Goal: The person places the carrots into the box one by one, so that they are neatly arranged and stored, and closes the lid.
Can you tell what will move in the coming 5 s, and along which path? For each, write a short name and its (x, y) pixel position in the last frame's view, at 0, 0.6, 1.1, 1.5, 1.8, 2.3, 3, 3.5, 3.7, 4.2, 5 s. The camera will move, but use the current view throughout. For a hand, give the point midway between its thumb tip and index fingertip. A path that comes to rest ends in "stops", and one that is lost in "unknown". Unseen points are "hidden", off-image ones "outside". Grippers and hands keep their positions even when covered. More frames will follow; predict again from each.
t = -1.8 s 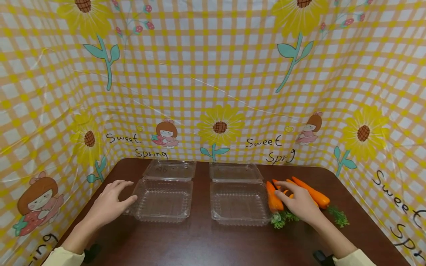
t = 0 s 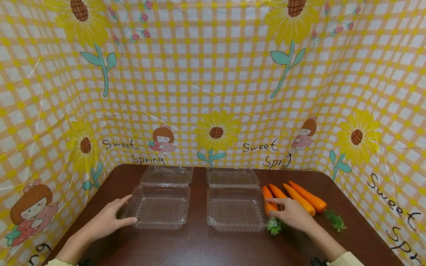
short orange carrot with green top: (270, 202) (278, 203) (281, 204) (280, 205) (280, 205) (279, 205) (279, 201) (280, 193) (279, 189) (270, 181) (242, 171)
right hand: (277, 205) (283, 205) (291, 205) (293, 213) (294, 215) (296, 216) (295, 212) (296, 200) (296, 195) (287, 187) (262, 177)

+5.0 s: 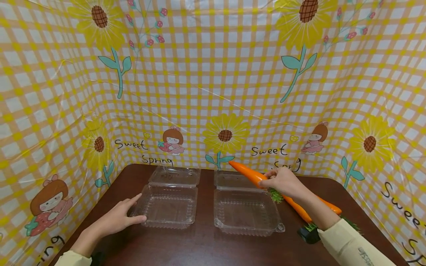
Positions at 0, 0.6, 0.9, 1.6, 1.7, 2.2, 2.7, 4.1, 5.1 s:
short orange carrot with green top: (250, 174) (221, 174) (207, 177) (176, 187) (174, 189) (171, 199) stops
right hand: (271, 181) (243, 178) (229, 181) (199, 186) (197, 188) (194, 197) (196, 198) (232, 185) (279, 187)

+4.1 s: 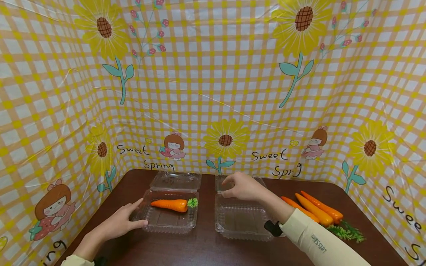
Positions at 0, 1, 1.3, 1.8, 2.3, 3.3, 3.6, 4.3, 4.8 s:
right hand: (233, 189) (280, 190) (290, 193) (303, 198) (313, 205) (317, 216) (315, 220) (318, 222) (315, 213)

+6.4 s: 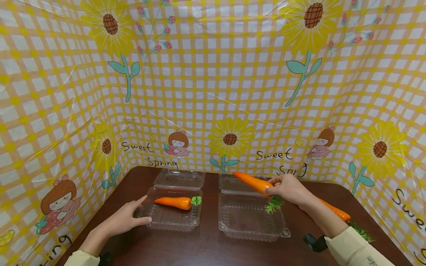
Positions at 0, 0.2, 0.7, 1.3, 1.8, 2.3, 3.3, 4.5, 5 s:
long orange carrot with green top: (255, 183) (246, 183) (223, 183) (197, 190) (178, 195) (173, 204) (170, 214) stops
left hand: (162, 205) (162, 205) (162, 204) (162, 205) (163, 205) (163, 204) (163, 203) (169, 180) (170, 183)
right hand: (274, 188) (266, 186) (244, 184) (218, 191) (201, 195) (193, 206) (194, 209) (211, 184) (210, 189)

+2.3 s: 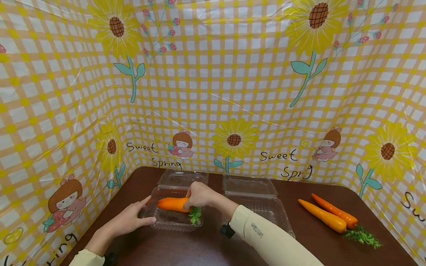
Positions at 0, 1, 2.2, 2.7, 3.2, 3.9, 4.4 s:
long orange carrot with green top: (176, 205) (173, 214) stops
left hand: (166, 204) (167, 204) (173, 181) (174, 183) (174, 181) (174, 173) (173, 166)
right hand: (197, 206) (197, 209) (215, 185) (214, 190) (215, 187) (221, 181) (222, 178)

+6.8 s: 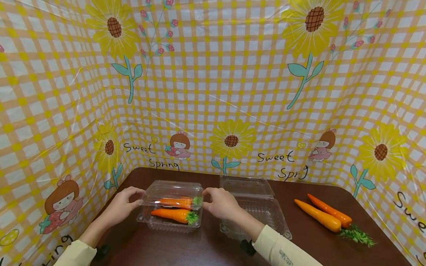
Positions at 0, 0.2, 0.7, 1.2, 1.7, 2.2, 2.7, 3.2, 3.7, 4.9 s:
left hand: (158, 194) (158, 198) (156, 204) (156, 209) (158, 218) (159, 218) (158, 216) (156, 215) (155, 214) (153, 213)
right hand: (213, 198) (213, 202) (212, 206) (214, 215) (217, 220) (214, 222) (212, 223) (208, 223) (204, 225) (207, 220)

